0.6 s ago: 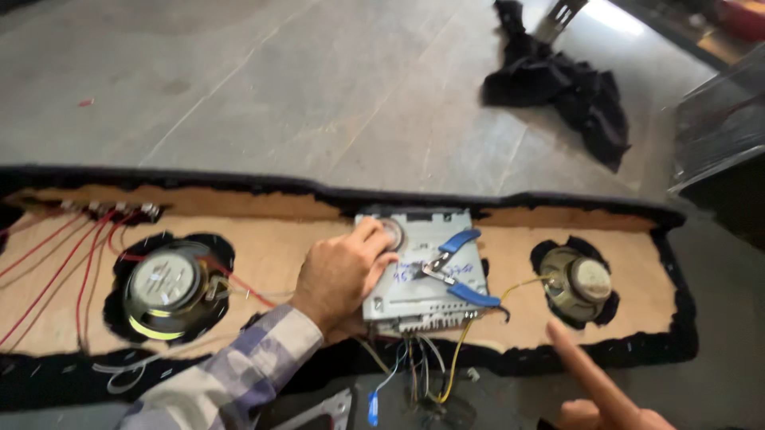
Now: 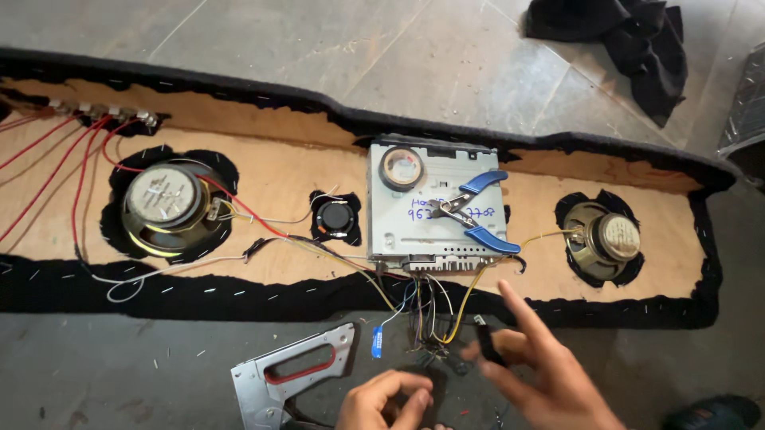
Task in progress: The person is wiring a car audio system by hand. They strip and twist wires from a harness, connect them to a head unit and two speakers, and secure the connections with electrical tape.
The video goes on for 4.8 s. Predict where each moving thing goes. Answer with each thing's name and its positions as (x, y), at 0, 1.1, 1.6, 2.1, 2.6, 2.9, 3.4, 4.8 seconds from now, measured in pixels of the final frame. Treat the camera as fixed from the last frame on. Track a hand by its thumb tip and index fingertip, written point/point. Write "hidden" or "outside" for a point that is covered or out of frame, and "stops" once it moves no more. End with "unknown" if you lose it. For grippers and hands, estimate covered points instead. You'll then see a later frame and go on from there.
strip of black tape: (485, 340) (474, 296) (472, 305) (478, 314) (478, 313) (484, 303) (485, 301) (479, 307)
multicolored wire harness: (430, 320) (446, 320) (450, 325) (447, 323) stops
left hand: (425, 393)/(427, 382) (449, 354)/(444, 316) (445, 344)/(454, 321) (453, 342)/(460, 332) (451, 343)/(457, 334) (450, 342)/(457, 333) (446, 339)/(455, 327) (452, 324)/(453, 326)
right hand: (490, 372)/(506, 287) (463, 310)/(485, 263) (459, 321)/(488, 268) (484, 328)/(496, 257) (469, 331)/(491, 270) (469, 321)/(494, 269) (477, 317)/(496, 278) (477, 324)/(484, 293)

